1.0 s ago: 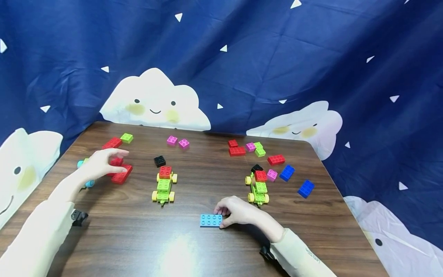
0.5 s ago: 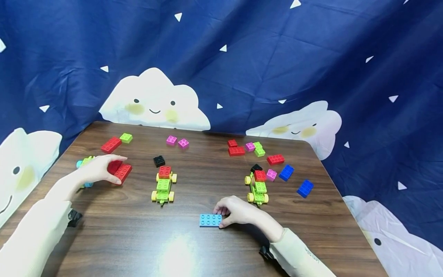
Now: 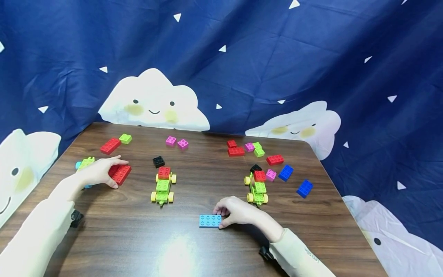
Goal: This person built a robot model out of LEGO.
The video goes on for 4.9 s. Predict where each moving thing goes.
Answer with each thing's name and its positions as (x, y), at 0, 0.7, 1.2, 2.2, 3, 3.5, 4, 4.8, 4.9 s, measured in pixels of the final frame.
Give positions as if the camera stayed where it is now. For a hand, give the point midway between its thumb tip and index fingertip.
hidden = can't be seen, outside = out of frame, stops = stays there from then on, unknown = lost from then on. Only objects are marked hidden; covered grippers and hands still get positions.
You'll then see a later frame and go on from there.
red 2x4 LEGO brick: (121, 174) (124, 171) (127, 164) (170, 181) (182, 212) (183, 216) stops
left hand: (130, 175) (133, 170) (136, 164) (179, 183) (188, 214) (188, 219) stops

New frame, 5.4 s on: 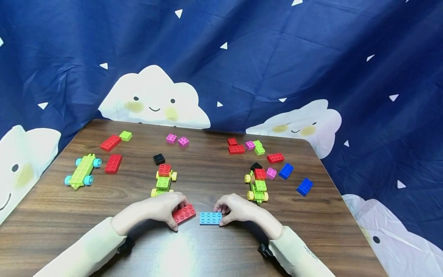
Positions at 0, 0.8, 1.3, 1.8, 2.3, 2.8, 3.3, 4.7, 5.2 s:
red 2x4 LEGO brick: (183, 214) (189, 210) (196, 214) (200, 215) stops
left hand: (188, 218) (191, 211) (199, 214) (202, 216) stops
right hand: (222, 219) (222, 219) (222, 218) (216, 215) (216, 216) stops

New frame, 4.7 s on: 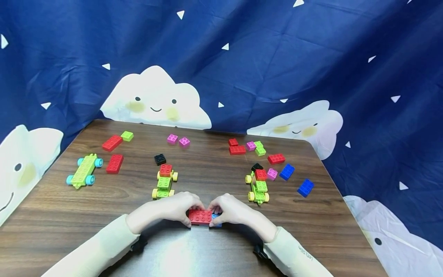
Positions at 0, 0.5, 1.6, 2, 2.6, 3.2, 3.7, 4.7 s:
red 2x4 LEGO brick: (115, 163) (115, 163) (115, 163) (115, 163) (115, 163) (115, 163) (116, 163) (131, 159)
left hand: (203, 218) (203, 219) (198, 197) (171, 166) (131, 149) (128, 161) (127, 162) (140, 157)

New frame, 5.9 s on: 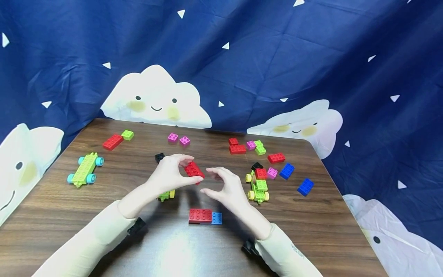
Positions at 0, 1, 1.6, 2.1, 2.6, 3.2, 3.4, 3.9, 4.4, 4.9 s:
red 2x4 LEGO brick: (194, 172) (206, 175) (212, 180) (216, 187) (222, 191) (225, 195) (227, 197) (227, 203) (224, 209) (223, 212)
left hand: (202, 168) (210, 173) (213, 179) (216, 188) (221, 194) (223, 197) (224, 198) (223, 204) (220, 211) (219, 214)
right hand: (209, 180) (214, 179) (221, 181) (226, 188) (228, 192) (229, 196) (230, 198) (230, 205) (228, 212) (228, 215)

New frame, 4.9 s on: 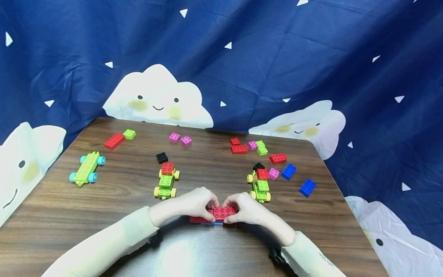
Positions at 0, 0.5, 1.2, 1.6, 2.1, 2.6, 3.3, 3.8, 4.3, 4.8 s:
left hand: (220, 215) (220, 216) (220, 216) (219, 217) (220, 217) (220, 218) (214, 216) stops
right hand: (229, 216) (228, 217) (227, 217) (226, 218) (227, 218) (227, 218) (224, 214) (220, 215) stops

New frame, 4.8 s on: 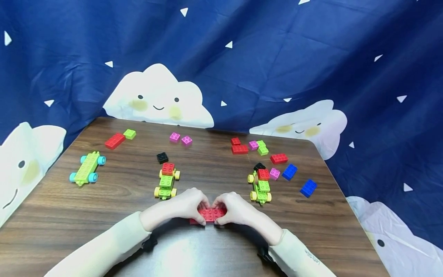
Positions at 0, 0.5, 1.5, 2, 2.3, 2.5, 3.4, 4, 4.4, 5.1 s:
red 2x4 LEGO brick: (205, 215) (201, 216) (195, 191) (180, 167) (176, 161) (174, 159) (172, 163) stops
red 2x4 LEGO brick: (220, 213) (216, 214) (212, 191) (199, 168) (196, 162) (192, 159) (188, 161) stops
blue 2x4 LEGO brick: hidden hidden (202, 200) (189, 176) (188, 170) (189, 169) (187, 172) stops
left hand: (212, 217) (203, 218) (200, 193) (191, 169) (184, 161) (180, 159) (175, 163) stops
right hand: (220, 215) (214, 217) (210, 194) (200, 172) (195, 164) (190, 162) (185, 165) stops

